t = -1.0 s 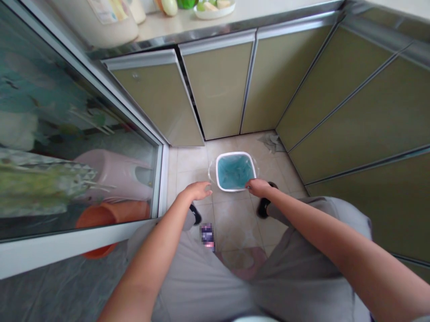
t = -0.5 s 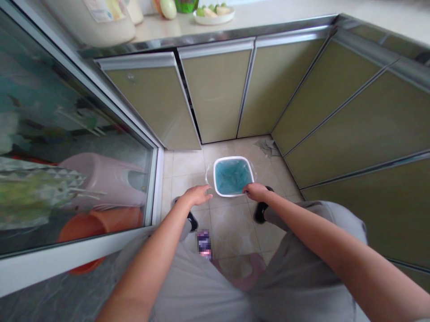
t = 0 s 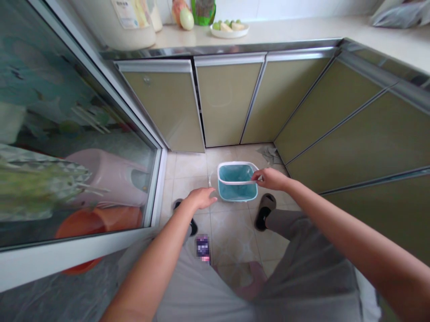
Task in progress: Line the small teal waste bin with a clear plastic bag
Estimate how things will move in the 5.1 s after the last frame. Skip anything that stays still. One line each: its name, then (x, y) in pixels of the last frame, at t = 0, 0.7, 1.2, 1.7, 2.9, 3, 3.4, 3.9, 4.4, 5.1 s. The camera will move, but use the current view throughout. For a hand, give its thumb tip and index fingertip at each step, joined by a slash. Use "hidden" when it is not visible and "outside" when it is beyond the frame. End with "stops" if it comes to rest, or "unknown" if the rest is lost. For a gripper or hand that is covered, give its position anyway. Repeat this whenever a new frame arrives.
white hinged bin rim: (238, 174) (235, 148) stops
clear plastic bag: (237, 187) (237, 187) (237, 187) (236, 183) (250, 197) (252, 200) (295, 275) (261, 256) (238, 229) (236, 225)
left hand: (216, 199)/(216, 190) (216, 196)/(216, 188) (217, 197)/(217, 190) (211, 183)/(209, 182) (209, 196)/(202, 202) (207, 200)/(201, 206) (174, 284)/(191, 276) (207, 223)/(215, 210) (213, 203)/(210, 194) (214, 196)/(211, 191)
right hand: (258, 182)/(253, 182) (252, 149)/(250, 132) (257, 153)/(257, 134) (262, 181)/(261, 183) (300, 188)/(306, 195) (307, 193)/(313, 201) outside (324, 231)/(327, 237) (270, 199)/(271, 204) (269, 192)/(269, 193)

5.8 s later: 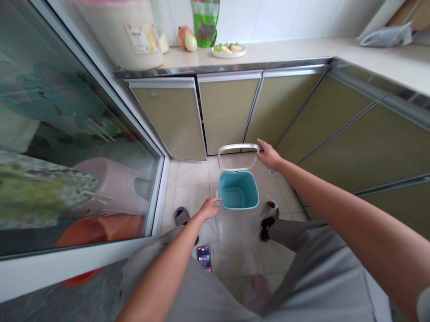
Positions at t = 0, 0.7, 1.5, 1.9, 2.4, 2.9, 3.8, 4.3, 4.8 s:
white hinged bin rim: (239, 157) (240, 189) (246, 195) (246, 195) (246, 195) (246, 195) (241, 190) (240, 189) (240, 174)
clear plastic bag: (241, 228) (241, 239) (249, 249) (247, 248) (247, 248) (247, 248) (247, 238) (244, 235) (243, 233)
left hand: (220, 207)/(223, 201) (222, 212)/(221, 207) (232, 227)/(232, 227) (221, 230)/(221, 228) (228, 206)/(222, 210) unknown
right hand: (258, 155)/(257, 141) (260, 206)/(258, 204) (264, 244)/(261, 244) (265, 237)/(261, 236) (281, 209)/(279, 213) unknown

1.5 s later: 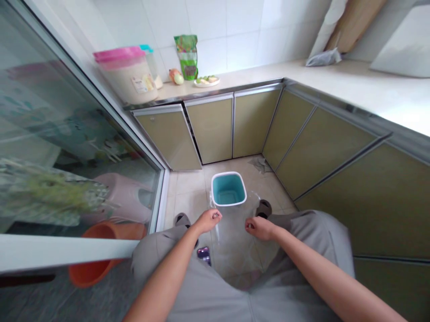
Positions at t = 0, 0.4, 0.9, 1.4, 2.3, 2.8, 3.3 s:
white hinged bin rim: (228, 189) (228, 189) (228, 189) (228, 189) (228, 187) (228, 187) (222, 172)
clear plastic bag: (235, 234) (233, 233) (233, 233) (233, 233) (233, 226) (233, 226) (231, 223)
left hand: (220, 218)/(221, 219) (213, 224)/(214, 222) (210, 195)/(207, 200) (156, 138)/(193, 166) (214, 199)/(209, 198) (213, 202)/(212, 202) (215, 199)/(208, 203)
right hand: (247, 229)/(246, 230) (249, 224)/(247, 224) (252, 193)/(253, 198) (300, 124)/(275, 160) (239, 203)/(237, 202) (241, 204)/(236, 203) (236, 172)/(235, 172)

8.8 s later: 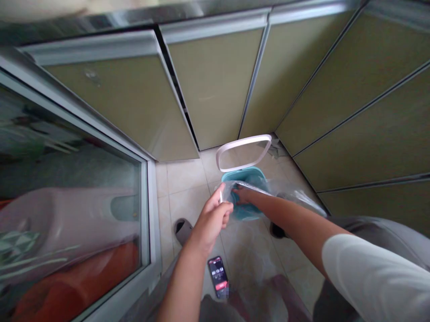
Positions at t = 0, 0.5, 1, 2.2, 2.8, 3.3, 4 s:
left hand: (235, 204)/(223, 184) (227, 189)/(225, 185) (246, 209)/(249, 205) (229, 216)/(232, 216) (229, 224)/(231, 225) (226, 206)/(226, 206) (217, 186)/(217, 192)

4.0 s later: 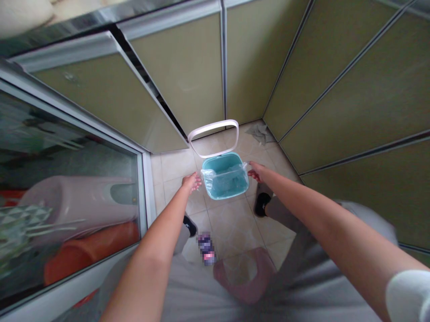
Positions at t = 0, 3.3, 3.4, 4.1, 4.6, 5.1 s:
left hand: (198, 172)/(199, 177) (198, 158)/(198, 158) (193, 152)/(194, 153) (199, 159)/(197, 156) (204, 161)/(205, 164) (192, 151)/(195, 152)
right hand: (249, 163)/(248, 172) (241, 157)/(243, 159) (245, 151)/(248, 149) (241, 152)/(239, 148) (239, 152)/(239, 154) unknown

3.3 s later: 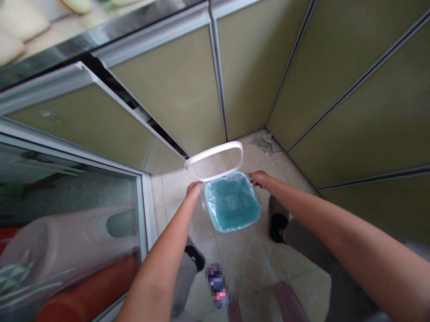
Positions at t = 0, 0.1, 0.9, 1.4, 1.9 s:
left hand: (199, 180)/(199, 180) (193, 176)/(194, 175) (200, 183)/(198, 179) (206, 184)/(207, 186) (192, 175)/(195, 175)
right hand: (248, 174)/(250, 177) (252, 168)/(255, 165) (247, 171)/(244, 166) (245, 170)/(245, 172) unknown

